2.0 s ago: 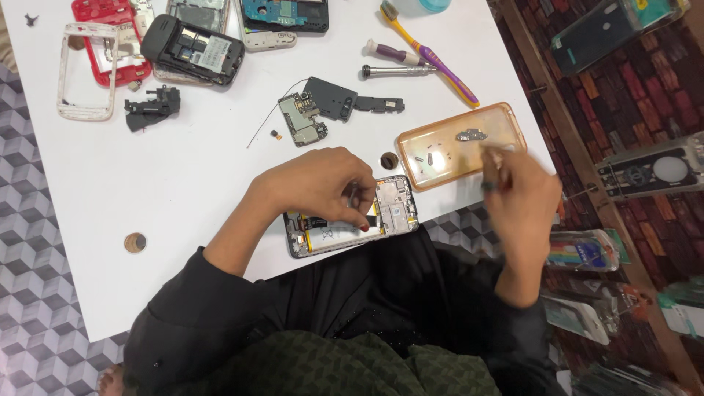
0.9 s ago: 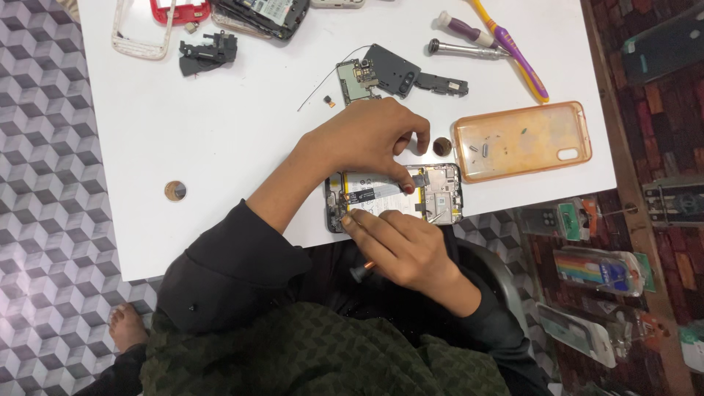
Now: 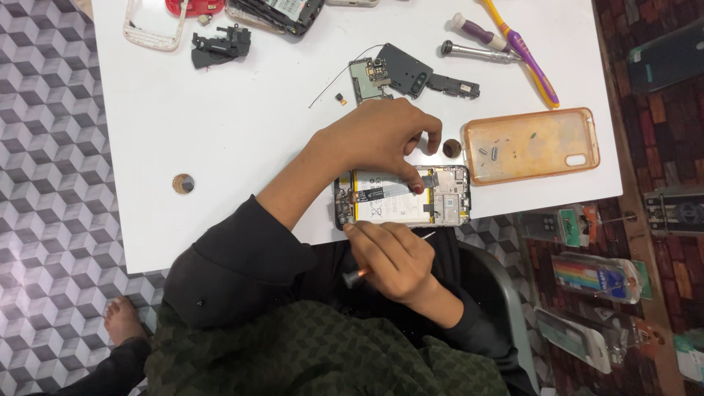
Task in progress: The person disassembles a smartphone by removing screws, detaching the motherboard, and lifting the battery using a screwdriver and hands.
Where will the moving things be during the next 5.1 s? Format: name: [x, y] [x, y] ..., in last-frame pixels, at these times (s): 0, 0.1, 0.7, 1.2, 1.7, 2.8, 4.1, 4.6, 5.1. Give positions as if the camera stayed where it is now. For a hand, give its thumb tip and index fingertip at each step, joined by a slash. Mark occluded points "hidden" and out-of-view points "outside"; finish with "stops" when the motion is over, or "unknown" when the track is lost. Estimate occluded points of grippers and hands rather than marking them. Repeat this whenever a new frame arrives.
orange and black screwdriver: [368, 270] [376, 270] [410, 240] [419, 247] [373, 213] [352, 203] [358, 219] [364, 223] [370, 229]
small charging circuit board: [345, 207] [349, 210] [377, 217] [394, 213] hidden hidden hidden [341, 215] [340, 218]
left hand: [416, 195]/[423, 152] [416, 194]/[423, 151] [418, 195]/[425, 150] [418, 194]/[427, 149] [412, 181]/[424, 149] [411, 177]/[426, 146] [411, 174]/[423, 144] [409, 179]/[420, 147] [402, 169]/[419, 145]
right hand: [359, 232]/[353, 224] [369, 224]/[364, 220] [399, 221]/[390, 207] [395, 218]/[403, 204] [376, 222]/[345, 197] [340, 209]/[349, 191] [363, 211]/[329, 201] [372, 221]/[348, 198] [376, 231]/[345, 207]

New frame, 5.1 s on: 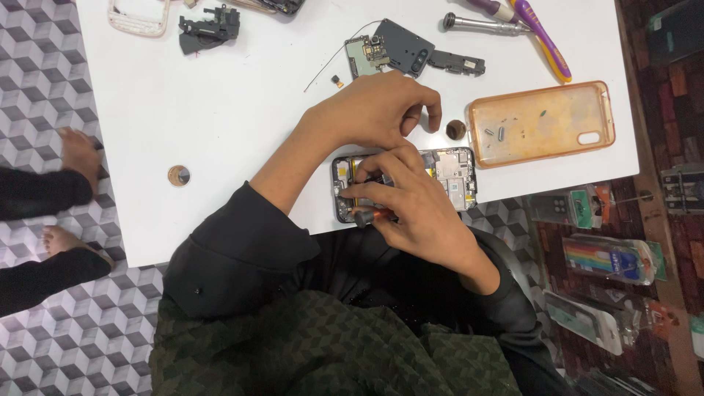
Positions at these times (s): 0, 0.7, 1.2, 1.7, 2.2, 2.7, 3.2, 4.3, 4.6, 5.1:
orange and black screwdriver: [374, 217] [371, 232] [378, 241] [372, 245] stops
left hand: [406, 154]/[424, 128] [418, 170]/[423, 130] [376, 127]/[366, 106] [311, 213]/[326, 198] [320, 207]/[326, 203] [340, 213]/[341, 194] [338, 218]/[341, 189] [337, 228]/[337, 198] [336, 222]/[336, 197] [335, 221]/[339, 198]
right hand: [380, 218]/[348, 195] [350, 206]/[346, 194] [368, 210]/[354, 196] [369, 214]/[356, 203] [369, 216]/[356, 200] [372, 210]/[360, 199] [371, 211]/[361, 198] [370, 211]/[361, 199] [371, 210]/[360, 199] [371, 208]/[366, 196]

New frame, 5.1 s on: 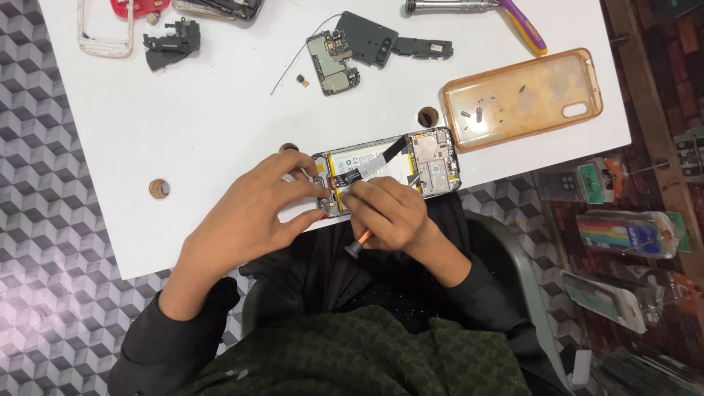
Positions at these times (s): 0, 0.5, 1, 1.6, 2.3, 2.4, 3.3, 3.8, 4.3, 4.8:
orange and black screwdriver: [362, 240] [364, 241] [364, 241] [346, 245] [339, 242] [340, 243] [348, 255] [510, 213] [492, 196] [491, 203]
left hand: [319, 218]/[321, 195] [322, 215]/[323, 192] [322, 216]/[322, 192] [375, 151]/[382, 119] [384, 161]/[390, 134] [380, 158]/[391, 132] [370, 169]/[387, 135] [394, 166]/[393, 136] [347, 64]/[347, 48] [360, 109]/[339, 23]
right hand: [355, 202]/[348, 191] [356, 207]/[337, 193] [348, 204]/[333, 196] [340, 205]/[335, 197] [341, 215]/[333, 207] [336, 208]/[333, 202] [329, 218]/[329, 205] [495, 180]/[494, 167] [477, 171]/[479, 152] [474, 175]/[476, 157]

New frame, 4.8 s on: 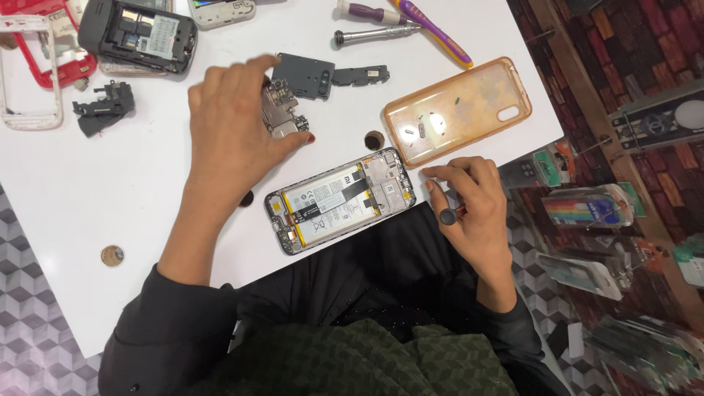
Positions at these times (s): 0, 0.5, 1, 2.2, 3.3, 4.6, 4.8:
orange and black screwdriver: [451, 211] [446, 252] [454, 254] [435, 230] [423, 235] [420, 238] [415, 231]
grey-green motherboard: [282, 110] [394, 187] [405, 202] [387, 182] [387, 178] stops
left hand: [312, 140]/[276, 63] [411, 222]/[405, 149] [369, 198]/[359, 173] [371, 202]/[351, 174] [374, 199]/[351, 182] [372, 189]/[362, 182] [374, 188]/[361, 183]
right hand: [430, 186]/[429, 170] [422, 216]/[419, 194] [431, 201]/[427, 202] [396, 221]/[404, 191] [407, 214]/[390, 198] [384, 215]/[388, 198] [387, 216]/[387, 198]

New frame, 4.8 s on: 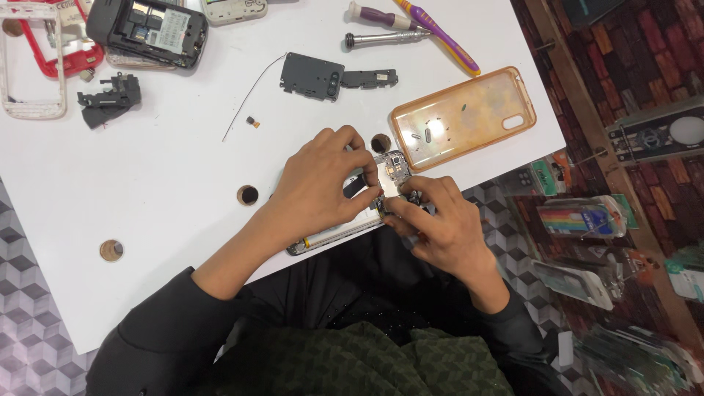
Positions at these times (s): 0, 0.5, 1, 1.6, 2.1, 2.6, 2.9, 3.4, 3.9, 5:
orange and black screwdriver: [416, 235] [407, 235] [418, 243] [407, 247] [407, 248] [402, 241] [397, 240] [394, 243] [413, 248] [418, 242]
grey-green motherboard: [393, 178] [392, 175] [394, 176] [392, 176] [394, 177] [393, 176] [395, 174] [395, 172] [403, 179] [407, 182]
left hand: [376, 191]/[363, 185] [376, 191]/[368, 184] [374, 194]/[367, 182] [367, 188]/[361, 173] [368, 191]/[359, 183] [366, 197]/[367, 186] [364, 199]/[366, 189] [364, 201]/[363, 188] [366, 198]/[359, 188] [321, 117]/[319, 94]
right hand: [388, 219]/[389, 201] [397, 222]/[389, 202] [404, 210]/[394, 198] [408, 218]/[386, 199] [410, 225]/[387, 197] [405, 224]/[381, 191] [399, 225]/[381, 192] [397, 223]/[379, 194] [413, 219]/[396, 192] [409, 215]/[411, 193]

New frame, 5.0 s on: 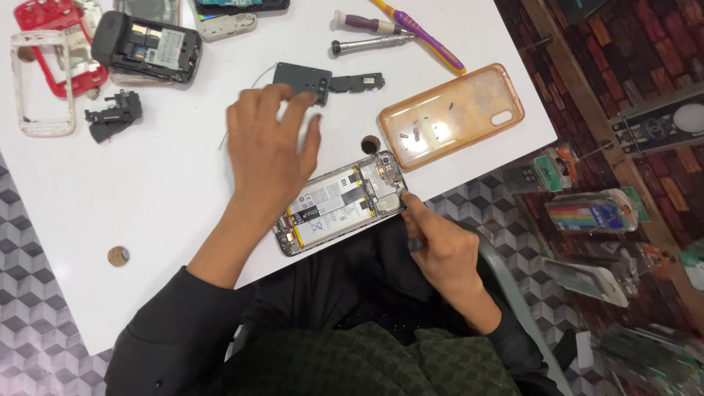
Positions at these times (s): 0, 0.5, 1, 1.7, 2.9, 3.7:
orange and black screwdriver: [416, 241] [422, 248] [437, 252] [427, 255] [483, 210] [468, 129]
black motherboard cover: [303, 82] [319, 118] [321, 142] [388, 194] [387, 185] [388, 184]
left hand: [314, 122]/[310, 100] [327, 144]/[324, 114] [329, 128]/[323, 110] [374, 187]/[374, 177] [380, 201]/[374, 177] [383, 208]/[381, 176]
right hand: [406, 215]/[406, 193] [407, 222]/[407, 193] [416, 218]/[422, 194] [393, 217]/[404, 197] [468, 222]/[459, 182] [453, 144]/[505, 115]

